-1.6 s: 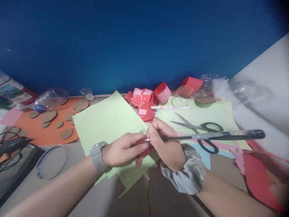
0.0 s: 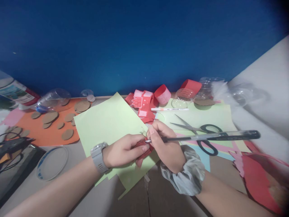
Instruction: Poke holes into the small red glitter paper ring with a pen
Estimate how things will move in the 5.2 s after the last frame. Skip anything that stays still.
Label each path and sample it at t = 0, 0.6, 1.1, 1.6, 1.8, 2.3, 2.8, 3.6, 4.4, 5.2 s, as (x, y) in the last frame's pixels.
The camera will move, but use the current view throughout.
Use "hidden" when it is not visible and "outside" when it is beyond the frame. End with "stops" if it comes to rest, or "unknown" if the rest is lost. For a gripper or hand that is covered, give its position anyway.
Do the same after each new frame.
small red glitter paper ring: (144, 151) (143, 145) (142, 144) stops

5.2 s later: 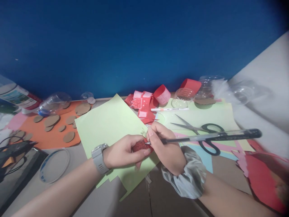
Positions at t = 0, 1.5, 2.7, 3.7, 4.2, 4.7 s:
black gel pen: (208, 137) (202, 131) (204, 131) (205, 132) (203, 132) (205, 133)

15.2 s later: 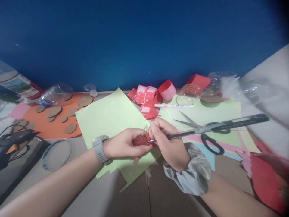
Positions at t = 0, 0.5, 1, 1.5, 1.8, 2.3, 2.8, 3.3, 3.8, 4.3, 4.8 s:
black gel pen: (211, 127) (219, 135) (211, 126) (212, 125) (209, 124) (222, 138) (213, 130) (212, 130) (212, 129) stops

